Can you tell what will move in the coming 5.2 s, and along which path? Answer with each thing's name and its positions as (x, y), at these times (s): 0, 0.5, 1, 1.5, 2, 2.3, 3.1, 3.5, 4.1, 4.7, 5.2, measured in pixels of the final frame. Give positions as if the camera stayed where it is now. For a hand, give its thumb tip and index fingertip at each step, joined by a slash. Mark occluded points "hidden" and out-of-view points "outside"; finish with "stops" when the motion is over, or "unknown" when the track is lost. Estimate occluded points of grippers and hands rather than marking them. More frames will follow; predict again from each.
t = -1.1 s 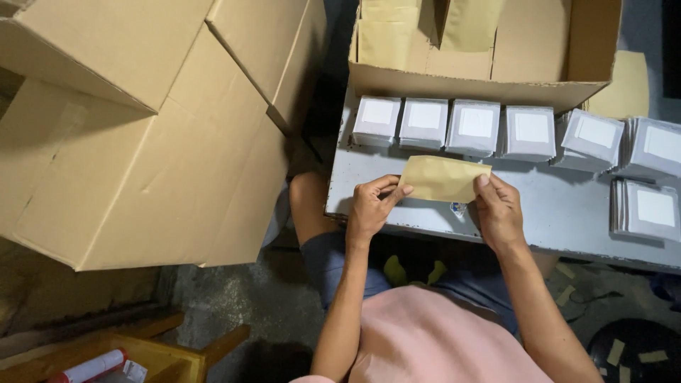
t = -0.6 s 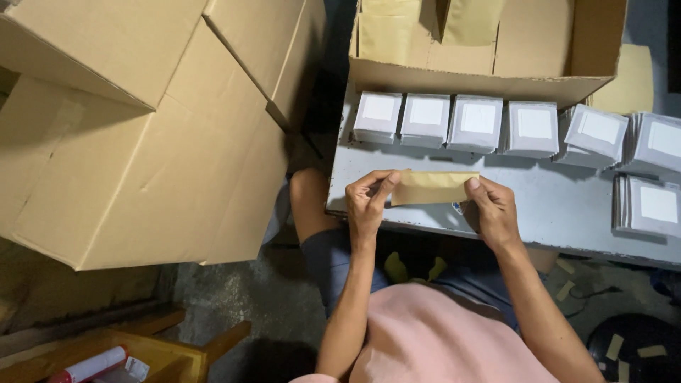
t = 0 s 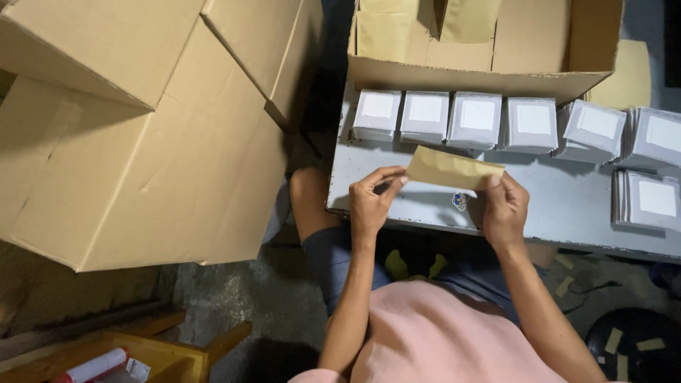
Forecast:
tan paper pouch: (454, 170) (421, 175) (403, 166) (395, 167) (398, 169) (398, 167) (398, 169) (397, 168) (401, 172) (395, 167) (397, 164)
stack of white sachets: (649, 200) (649, 200) (649, 200) (649, 200) (649, 200) (654, 195) (500, 183) stops
white sachet: (659, 197) (659, 197) (659, 197) (659, 197) (659, 197) (663, 193) (506, 181) (505, 181) (495, 184) (450, 176) (442, 172)
left hand: (407, 175)/(406, 168) (431, 192)/(385, 140) (413, 174)/(365, 146) (397, 173)/(358, 150) (400, 174)/(361, 150) (400, 175)/(362, 150) (403, 172)/(361, 151) (401, 173)/(360, 151) (401, 170)/(363, 153) (395, 161)/(360, 151) (397, 158)/(365, 150)
right hand: (494, 176)/(475, 177) (427, 226)/(427, 193) (442, 202)/(442, 185) (555, 187)/(559, 177) (607, 203)/outside (620, 203)/outside (476, 204)/(533, 167) (498, 197)/(528, 182) (493, 194)/(508, 186) (456, 183)/(457, 181) (446, 177)/(446, 175)

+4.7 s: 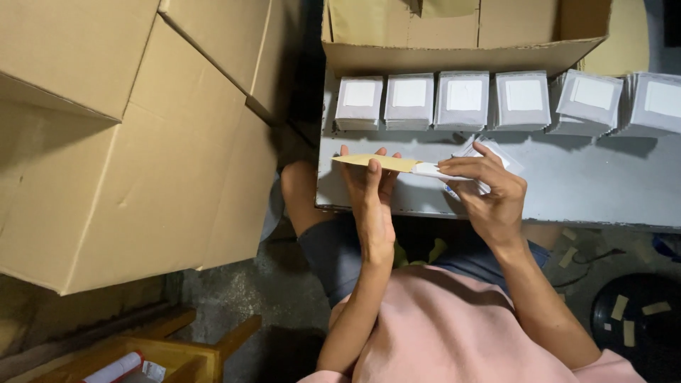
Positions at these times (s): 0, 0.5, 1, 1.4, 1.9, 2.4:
tan paper pouch: (377, 163) (379, 159) (380, 158) (376, 158) (427, 159) (386, 149)
left hand: (374, 158)/(341, 148) (376, 154)/(346, 145) (374, 151)/(347, 146) (359, 157)/(352, 150) (374, 161)/(372, 136) (359, 138)/(373, 143)
right hand: (441, 175)/(441, 173) (430, 169)/(429, 168) (415, 173)/(419, 148) (413, 176)/(425, 148) (435, 150)/(440, 143) (410, 176)/(411, 190)

